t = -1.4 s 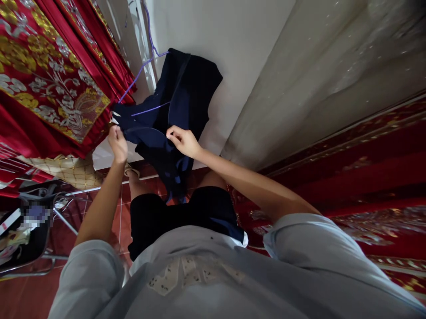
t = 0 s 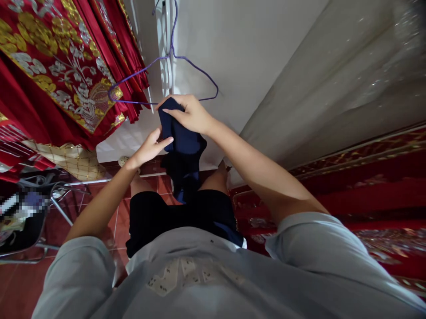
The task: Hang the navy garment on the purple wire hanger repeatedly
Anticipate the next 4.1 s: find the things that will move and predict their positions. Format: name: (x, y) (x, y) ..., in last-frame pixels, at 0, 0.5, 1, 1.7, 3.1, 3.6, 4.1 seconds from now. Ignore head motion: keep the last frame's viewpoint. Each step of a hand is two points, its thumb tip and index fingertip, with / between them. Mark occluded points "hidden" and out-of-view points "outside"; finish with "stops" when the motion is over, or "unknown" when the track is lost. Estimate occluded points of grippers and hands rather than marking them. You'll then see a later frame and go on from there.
navy garment: (182, 146) (175, 151) (176, 143) (164, 131) (195, 116) (191, 118) (202, 94)
purple wire hanger: (168, 76) (168, 76) (168, 76) (185, 70) (175, 51) (176, 50) outside
left hand: (172, 139)/(172, 131) (144, 145)/(133, 152) unknown
right hand: (161, 107)/(158, 108) (178, 103)/(181, 109) (188, 100)/(199, 105) (188, 102)/(198, 105) (236, 33)/(223, 62) unknown

